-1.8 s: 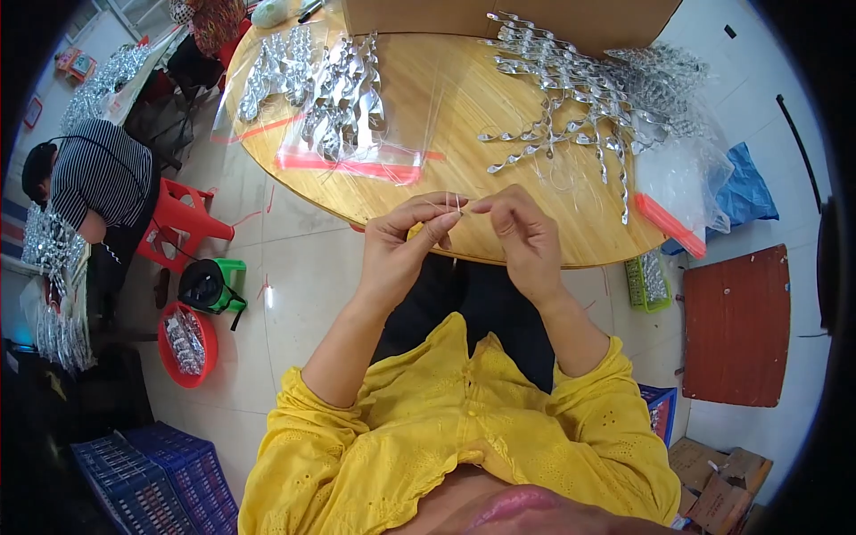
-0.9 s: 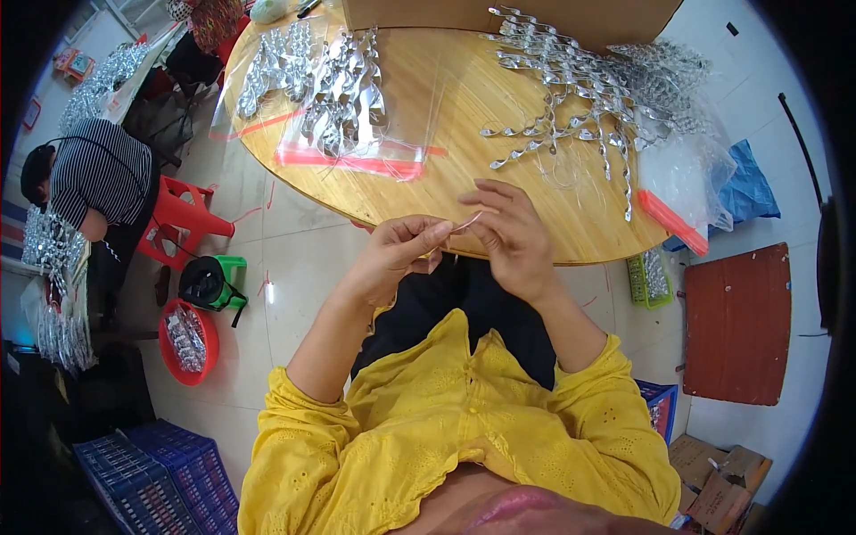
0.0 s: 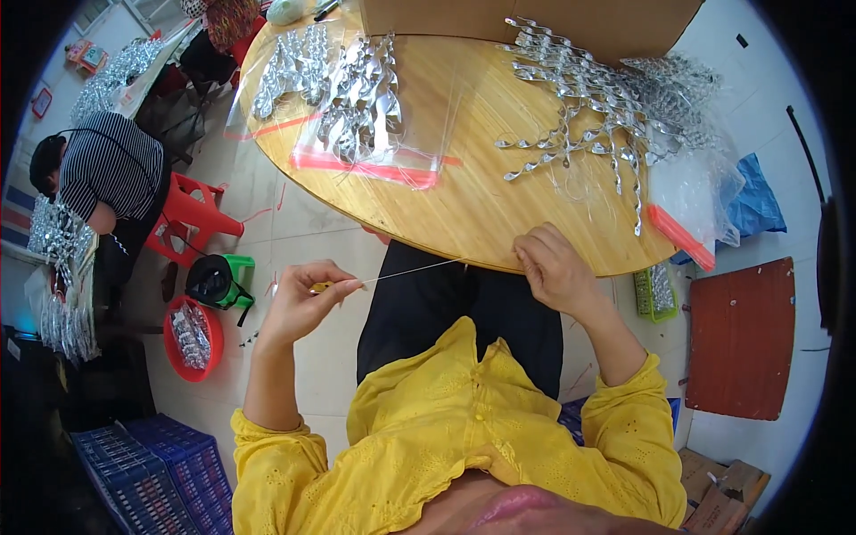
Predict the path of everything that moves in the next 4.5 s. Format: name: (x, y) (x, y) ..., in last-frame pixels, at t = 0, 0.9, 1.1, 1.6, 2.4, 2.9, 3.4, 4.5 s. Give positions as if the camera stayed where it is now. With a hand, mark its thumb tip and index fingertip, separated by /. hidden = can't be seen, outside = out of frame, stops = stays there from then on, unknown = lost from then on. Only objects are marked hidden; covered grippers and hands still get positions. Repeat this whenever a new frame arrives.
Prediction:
silver spiral rod: (267, 325) (344, 82) (329, 87) (333, 98) hidden hidden hidden hidden
left hand: (361, 286)/(360, 291) (318, 138)/(342, 105) (315, 121)/(333, 99) (299, 143)/(332, 105) (381, 245)/(420, 224) (398, 281)/(436, 267) (422, 291)/(460, 277) (522, 209)/(519, 207)
right hand: (527, 255)/(524, 249) (499, 281)/(502, 255) (515, 293)/(515, 279) (590, 257)/(593, 248) (604, 176)/(610, 173) (627, 132)/(630, 130) (710, 6)/(699, 15) (584, 186)/(585, 184)

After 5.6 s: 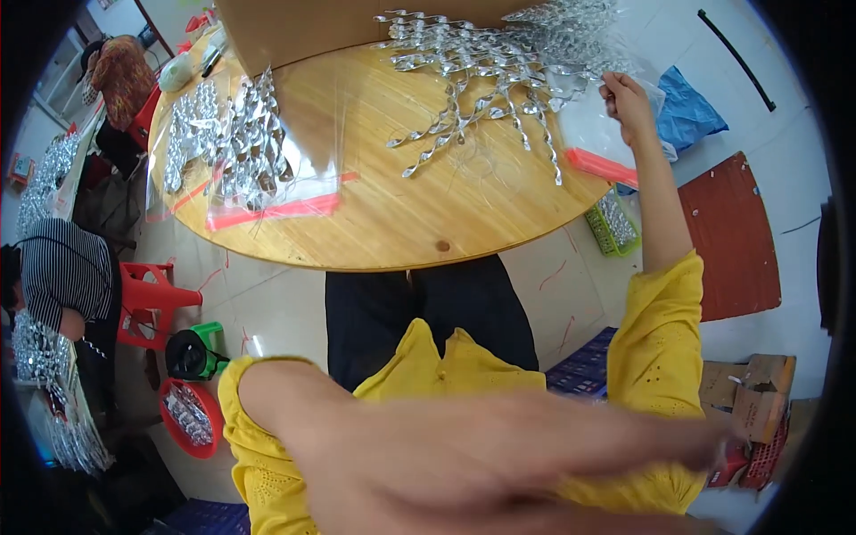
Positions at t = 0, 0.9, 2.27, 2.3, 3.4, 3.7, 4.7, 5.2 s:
silver spiral rod: (572, 88) (548, 97) (489, 220) (467, 263) (312, 295) (332, 272) stops
thin clear string: hidden hidden hidden hidden (439, 104) (340, 182) (332, 193) (326, 194)
left hand: (584, 471)/(688, 390) (372, 528)/(408, 514) (373, 337)/(391, 321) (355, 347)/(373, 332) (278, 217)/(318, 213) (311, 206)/(343, 204) stops
right hand: (609, 77)/(606, 83) (588, 73)/(589, 77) (686, 283)/(679, 241) (658, 292)/(644, 261) (432, 98)/(434, 91) (352, 183)/(358, 175) (346, 198)/(351, 191) (343, 200)/(347, 191)

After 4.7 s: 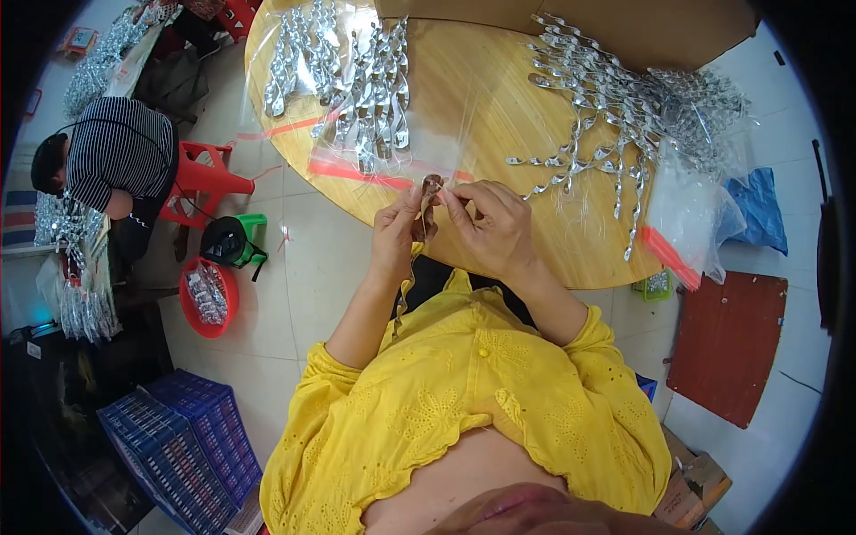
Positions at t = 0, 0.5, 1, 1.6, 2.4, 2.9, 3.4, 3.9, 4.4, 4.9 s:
silver spiral rod: (416, 250) (416, 250) (418, 256) (435, 236) (433, 245) (432, 253) (439, 251) (442, 254) (455, 231) hidden
thin clear string: (443, 190) (437, 188) (430, 208) (450, 188) (503, 156) (508, 145) (518, 142) (522, 138) (506, 147) (491, 159)
left hand: (414, 187)/(441, 193) (417, 187)/(442, 192) (419, 197)/(444, 196) (424, 192)/(441, 189) (494, 148)/(501, 149) (464, 144)/(471, 150) (510, 137)/(509, 139) (524, 147)/(522, 144) (476, 171)/(489, 157) (485, 180)/(491, 171)
right hand: (454, 200)/(461, 195) (451, 199)/(458, 194) (449, 207)/(464, 159) (482, 205)/(476, 180) (523, 162)/(524, 155) (563, 142)/(560, 139) (537, 159)/(541, 148) (535, 151)/(536, 141) (539, 150)/(571, 144) (513, 181)/(534, 163)

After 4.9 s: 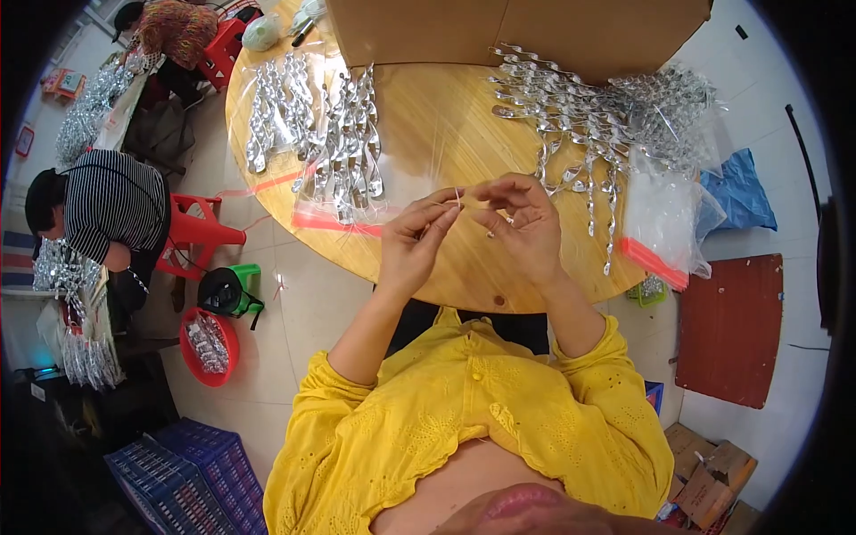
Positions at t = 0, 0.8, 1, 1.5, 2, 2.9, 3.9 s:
silver spiral rod: hidden hidden hidden hidden (388, 317) (388, 346) (313, 150)
thin clear string: (459, 199) (436, 212) (439, 215) (432, 235) (433, 253) (456, 258) hidden
left hand: (455, 219)/(461, 210) (439, 222)/(452, 217) (434, 224)/(448, 227) (431, 236)/(440, 248) (417, 263)/(427, 268) (407, 312)/(417, 318) (309, 185)/(314, 167)
right hand: (481, 217)/(499, 197) (473, 222)/(447, 208) (457, 227)/(434, 217) (451, 239)/(445, 228) (460, 243)/(454, 236) (524, 201)/(521, 191) (509, 297)/(509, 286)

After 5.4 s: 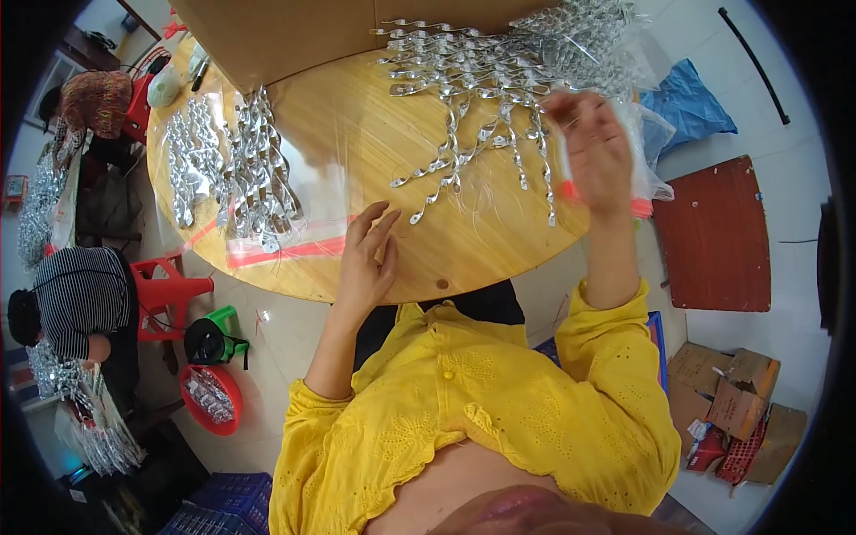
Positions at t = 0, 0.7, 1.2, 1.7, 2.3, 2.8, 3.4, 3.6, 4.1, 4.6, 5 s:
silver spiral rod: (459, 92) (452, 85) (438, 53) (273, 294) (315, 321) (310, 320) (318, 319) (323, 318) (313, 306) (328, 319) (326, 311)
thin clear string: (546, 114) (548, 219) (548, 223) (460, 206) (330, 252) (326, 250) (324, 259) (333, 269) (351, 238) (361, 192) (355, 176)
left hand: (393, 243)/(401, 214) (410, 100)/(406, 82) (391, 39)/(393, 30) (275, 280)/(300, 266) (308, 258)/(330, 244) (309, 258)/(334, 248) (317, 260)/(340, 247) (323, 267)/(344, 258) (304, 252)/(315, 239) (330, 212)/(339, 208) (331, 200)/(339, 194)
right hand: (587, 118)/(572, 110) (568, 207)/(568, 196) (564, 206)/(556, 200) (480, 195)/(474, 179) (351, 257)/(350, 244) (350, 258)/(344, 249) (344, 267)/(338, 251) (344, 273)/(337, 218) (386, 228)/(375, 214) (400, 168)/(401, 165) (384, 154)/(386, 148)

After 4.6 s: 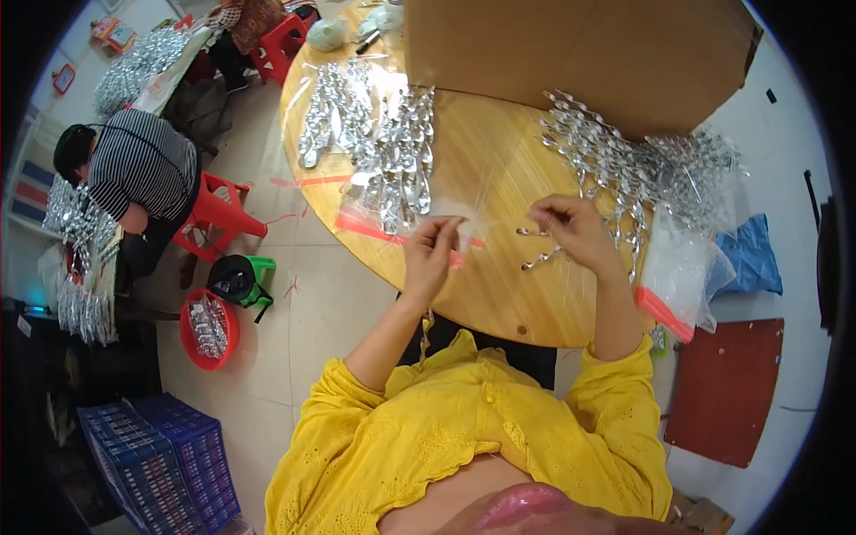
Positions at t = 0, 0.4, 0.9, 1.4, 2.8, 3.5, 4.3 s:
silver spiral rod: (428, 314) (433, 307) (443, 298) (442, 301) (421, 335) hidden hidden
thin clear string: (495, 222) (505, 208) (504, 195) (510, 198) (478, 223) (485, 236) (485, 251)
left hand: (459, 226)/(467, 226) (469, 216)/(475, 215) (498, 196)/(505, 205) (503, 200)/(504, 200) (475, 237)/(481, 234) (483, 251)/(489, 245) (478, 253)/(478, 260)
right hand: (537, 219)/(536, 217) (543, 203)/(544, 199) (517, 205)/(519, 194) (522, 211)/(526, 199) (513, 240)/(516, 233) (495, 261)/(489, 237) (498, 261)/(496, 253)

